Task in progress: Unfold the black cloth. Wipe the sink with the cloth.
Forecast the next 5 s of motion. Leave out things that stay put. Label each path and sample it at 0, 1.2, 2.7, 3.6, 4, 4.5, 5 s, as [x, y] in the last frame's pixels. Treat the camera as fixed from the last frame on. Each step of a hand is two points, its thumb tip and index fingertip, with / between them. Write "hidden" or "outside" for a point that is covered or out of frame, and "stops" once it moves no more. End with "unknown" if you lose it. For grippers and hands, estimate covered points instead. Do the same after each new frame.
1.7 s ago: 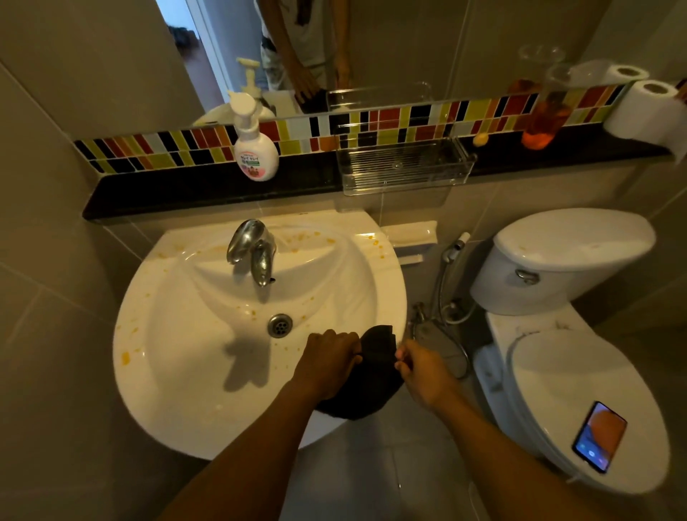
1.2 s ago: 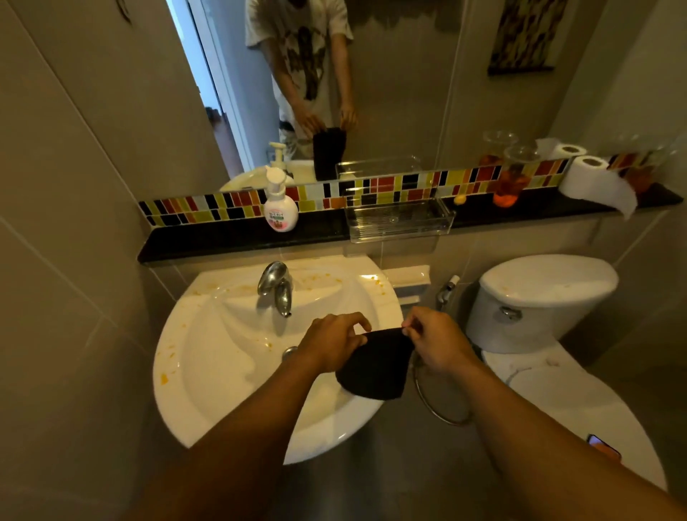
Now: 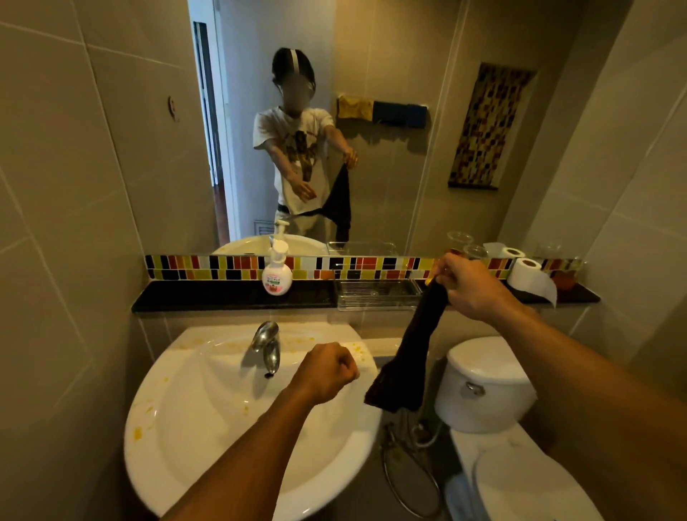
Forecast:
black cloth: [411, 354] [420, 373] [386, 433] [355, 421] [351, 419] [348, 401] [342, 358]
left hand: [356, 371]/[355, 372] [400, 380]/[402, 365] [329, 410]/[325, 405] [330, 382]/[325, 372] [292, 339]/[280, 319] [278, 344]/[272, 320] [276, 340]/[271, 320]
right hand: [441, 277]/[432, 277] [481, 291]/[467, 289] [457, 416]/[454, 419] [395, 404]/[399, 397] [349, 424]/[363, 401] [354, 403]/[364, 383] [346, 354]/[350, 335]

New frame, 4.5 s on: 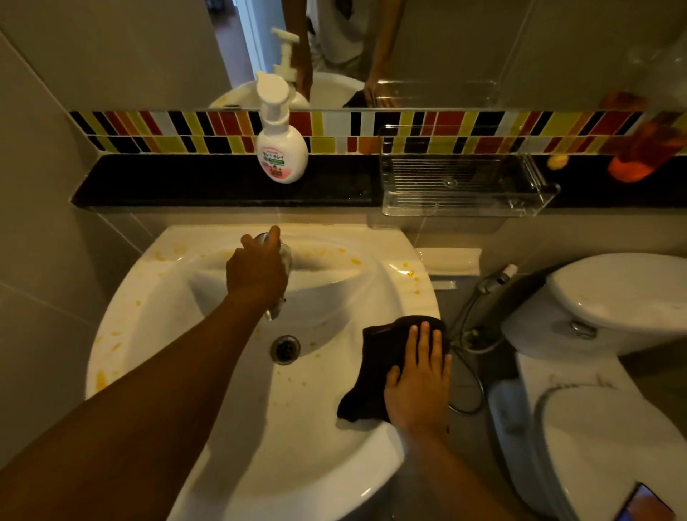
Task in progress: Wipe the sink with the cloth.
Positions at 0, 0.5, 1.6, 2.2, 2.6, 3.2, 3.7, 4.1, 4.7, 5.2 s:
black cloth: [389, 365] [385, 293] [391, 367] [388, 260] [339, 269] [332, 275] [352, 278] [327, 267] [335, 269] [389, 303]
right hand: [398, 366]/[416, 331] [392, 282]/[400, 251] [404, 358]/[419, 329] [350, 252]/[350, 226] [303, 284]/[306, 262] [292, 281]/[301, 261] [360, 255]/[386, 235] [299, 260]/[294, 234] [325, 258]/[316, 238] [397, 285]/[413, 261]

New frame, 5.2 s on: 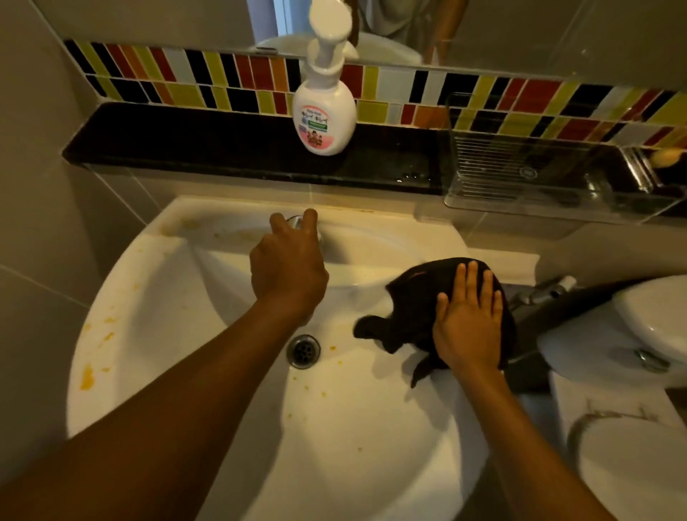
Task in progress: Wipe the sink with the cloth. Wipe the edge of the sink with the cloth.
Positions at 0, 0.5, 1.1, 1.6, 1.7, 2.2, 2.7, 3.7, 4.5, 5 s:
black cloth: [438, 314] [362, 255] [381, 260] [440, 315] [445, 331] [433, 440] [444, 508] outside outside outside
left hand: [316, 257]/[305, 206] [309, 239]/[296, 212] [308, 252]/[296, 205] [312, 262]/[301, 211] [313, 259]/[303, 212] [393, 402]/[403, 353] [435, 500]/[415, 472] [394, 510]/[393, 493] outside outside
right hand: [445, 292]/[466, 264] [320, 236]/[307, 210] [351, 245]/[346, 211] [436, 300]/[459, 265] [441, 325]/[468, 288] [441, 449]/[465, 399] [485, 480]/[506, 445] [522, 488]/[524, 499] [407, 480]/[440, 431] outside

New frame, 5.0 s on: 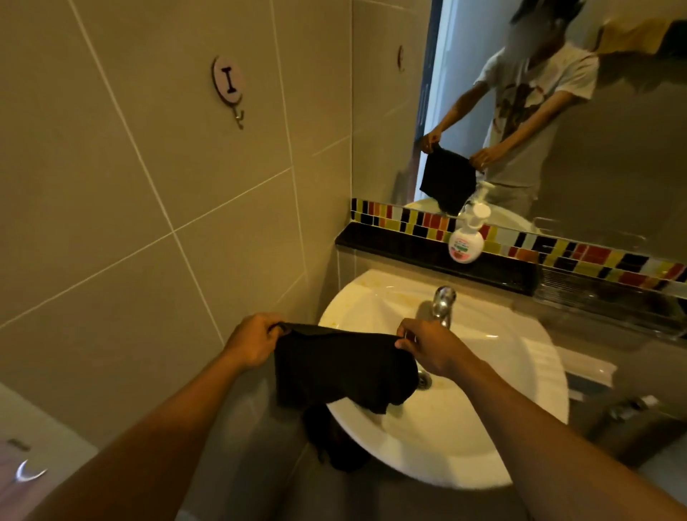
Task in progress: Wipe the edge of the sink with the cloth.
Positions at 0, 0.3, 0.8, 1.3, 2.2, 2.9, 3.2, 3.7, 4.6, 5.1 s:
black cloth: [343, 366] [329, 379] [322, 375] [327, 363] [364, 291] [370, 296] [389, 306] [393, 305] [362, 299] [391, 304]
left hand: [274, 332]/[287, 337] [270, 352]/[272, 359] [284, 356]/[285, 357] [295, 369]/[300, 371] [322, 326]/[311, 321] [331, 326]/[313, 321] stops
right hand: [397, 342]/[400, 342] [375, 348]/[376, 350] [338, 355]/[342, 340] [308, 363]/[314, 345] [359, 280]/[366, 270] [382, 298]/[391, 285] [393, 304]/[413, 297] [396, 298]/[410, 289] [344, 293]/[345, 284] [396, 299]/[412, 288]

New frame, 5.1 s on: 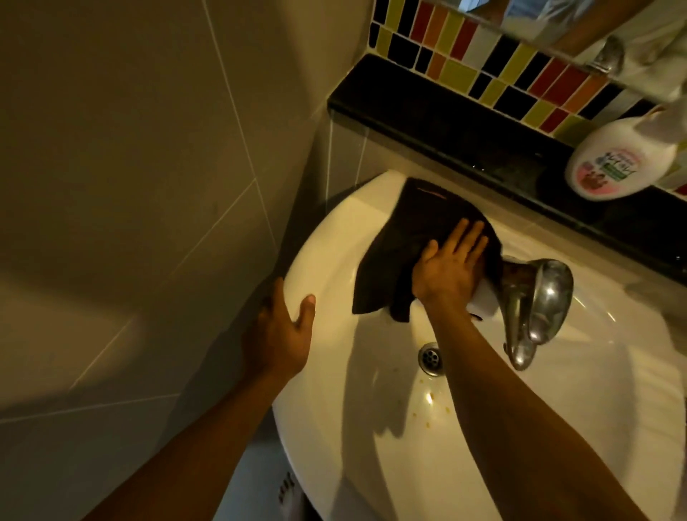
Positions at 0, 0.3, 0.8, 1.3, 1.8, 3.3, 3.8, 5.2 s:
black cloth: [421, 247] [422, 257] [366, 235] [370, 240] [422, 264] [435, 278] [457, 259] [548, 287]
left hand: [311, 297]/[280, 279] [309, 301]/[278, 281] [305, 296]/[280, 280] [300, 293]/[278, 274] [298, 295]/[278, 279] [325, 317]/[307, 277] [559, 295]/[527, 256] [578, 312]/[568, 253]
right hand: [434, 243]/[467, 225] [429, 252]/[458, 234] [312, 232]/[309, 214] [346, 233]/[346, 203] [429, 267]/[467, 253] [467, 270]/[470, 252] [514, 257]/[498, 235] [548, 320]/[520, 315]

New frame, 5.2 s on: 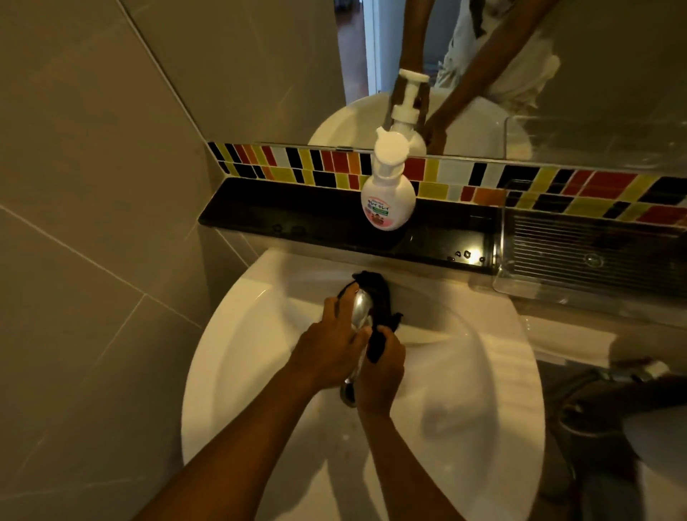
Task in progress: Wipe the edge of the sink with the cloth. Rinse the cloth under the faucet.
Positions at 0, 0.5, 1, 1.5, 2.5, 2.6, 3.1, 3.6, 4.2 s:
black cloth: [376, 306] [378, 308] [381, 327] [385, 347] [328, 401] [313, 400] [201, 505] [93, 505] outside
left hand: [368, 323]/[354, 280] [367, 326]/[356, 282] [369, 322]/[357, 279] [363, 343]/[348, 295] [301, 345]/[294, 282] [293, 355]/[295, 301] [202, 365]/[212, 355] [20, 464]/[91, 354] outside
right hand: [371, 333]/[371, 333] [349, 358]/[350, 352] unknown

